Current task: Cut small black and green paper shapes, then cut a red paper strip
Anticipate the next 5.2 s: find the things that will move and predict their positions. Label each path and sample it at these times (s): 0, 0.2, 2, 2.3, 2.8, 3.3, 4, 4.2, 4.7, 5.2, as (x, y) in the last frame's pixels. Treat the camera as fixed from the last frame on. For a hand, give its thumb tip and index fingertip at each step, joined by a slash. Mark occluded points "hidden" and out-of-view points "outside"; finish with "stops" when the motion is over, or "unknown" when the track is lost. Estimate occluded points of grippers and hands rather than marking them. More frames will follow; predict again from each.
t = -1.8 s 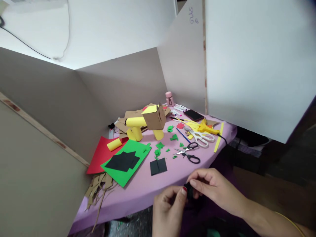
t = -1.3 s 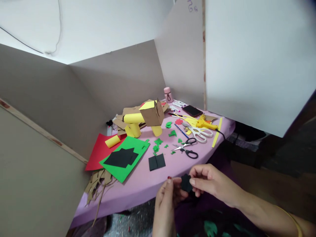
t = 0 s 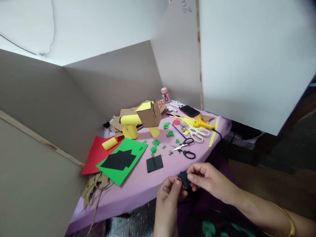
small black paper flower cutout: (184, 179) (182, 178) (166, 123) stops
black paper rectangle: (151, 165) (151, 165) (151, 165) (151, 165) (149, 166) (171, 175) (174, 176) (173, 177) (190, 197) (183, 191)
left hand: (181, 178)/(181, 184) (179, 177)/(179, 183) (148, 169)/(149, 170) (154, 169)/(151, 162) (142, 166)/(145, 167) (160, 174)/(165, 179) (168, 178)/(168, 184) (167, 179)/(168, 186) unknown
right hand: (185, 178)/(189, 182) (182, 175)/(186, 179) (166, 123)/(166, 121) (168, 149)/(168, 154) (167, 169)/(165, 174) (168, 168)/(173, 174) (173, 180)/(181, 188) (179, 171)/(182, 178) (186, 181)/(189, 191) (188, 190)/(192, 201)

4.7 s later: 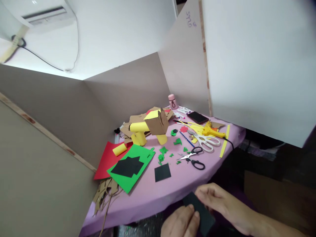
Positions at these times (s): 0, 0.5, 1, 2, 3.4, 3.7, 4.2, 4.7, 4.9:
black paper rectangle: (199, 212) (192, 205) (194, 207) (194, 208) (193, 206) (197, 216) (192, 211) (194, 208) (198, 217)
right hand: (195, 194)/(198, 204) (196, 205)/(202, 217) (195, 207)/(201, 221) (194, 206)/(202, 219) (193, 211)/(203, 220) (192, 211)/(201, 221) (190, 207)/(200, 218) (191, 203)/(198, 209) (191, 203)/(200, 213)

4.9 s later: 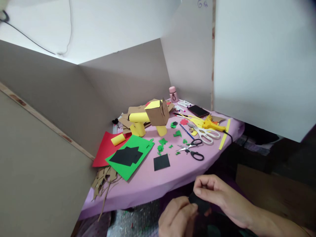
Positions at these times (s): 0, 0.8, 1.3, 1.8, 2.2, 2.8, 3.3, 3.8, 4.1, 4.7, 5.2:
black paper rectangle: (198, 203) (192, 197) stops
left hand: (193, 208)/(200, 209) (189, 197)/(187, 205) (192, 196)/(186, 192) (190, 195)/(187, 195) (187, 195)/(185, 195) (187, 209)/(196, 207) (190, 209)/(197, 211) (190, 201)/(189, 210) (191, 201)/(186, 206) (188, 200)/(183, 192) (193, 202)/(193, 208)
right hand: (192, 190)/(199, 199) (192, 195)/(195, 203) (192, 193)/(195, 203) (192, 198)/(196, 209) (190, 196)/(198, 212) (191, 194)/(199, 206) (192, 199)/(200, 211) (192, 200)/(201, 216) (192, 201)/(202, 211) (192, 199)/(200, 211) (190, 199)/(198, 208)

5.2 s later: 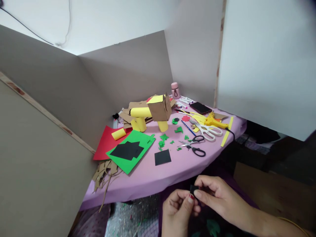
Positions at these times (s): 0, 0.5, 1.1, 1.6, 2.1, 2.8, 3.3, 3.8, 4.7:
left hand: (195, 196)/(194, 201) (191, 193)/(191, 196) (194, 200)/(186, 192) (195, 200)/(187, 190) (192, 197)/(187, 187) (198, 203)/(193, 193) (192, 198)/(187, 193) (191, 206)/(196, 207) (192, 196)/(187, 198)
right hand: (192, 192)/(200, 201) (192, 191)/(196, 201) (191, 189)/(197, 199) (191, 187)/(197, 199) (192, 189)/(198, 201) (191, 187)/(198, 198) (191, 189)/(198, 199) (192, 194)/(198, 202) (193, 195)/(201, 208)

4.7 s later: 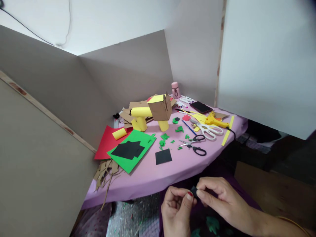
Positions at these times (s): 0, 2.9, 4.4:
black-handled scissors: (192, 144) (192, 144) (194, 138)
right hand: (194, 193)/(202, 206) (198, 189)/(201, 195) (198, 142)/(191, 138)

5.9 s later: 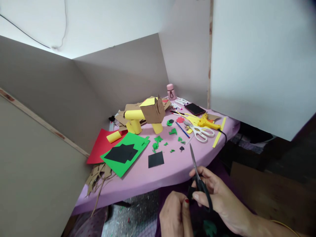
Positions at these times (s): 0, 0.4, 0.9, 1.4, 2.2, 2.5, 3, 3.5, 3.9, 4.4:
black paper rectangle: (191, 194) (190, 195) (189, 196) (189, 204) (187, 194) (177, 191) stops
black-handled scissors: (199, 178) (196, 183) (196, 181) (192, 187) (197, 186) (196, 190) (195, 210) (195, 208) stops
left hand: (186, 198)/(191, 212) (190, 198)/(188, 205) (189, 199)/(188, 204) (189, 207)/(191, 214) (191, 201)/(188, 205) (183, 197)/(180, 199) stops
right hand: (193, 197)/(191, 177) (193, 199)/(189, 178) (192, 197)/(188, 178) (190, 205)/(185, 184) (190, 195)/(189, 181) (192, 207)/(190, 193) (196, 230)/(190, 215) (194, 228)/(192, 216) (195, 228)/(191, 215) (195, 225)/(189, 212)

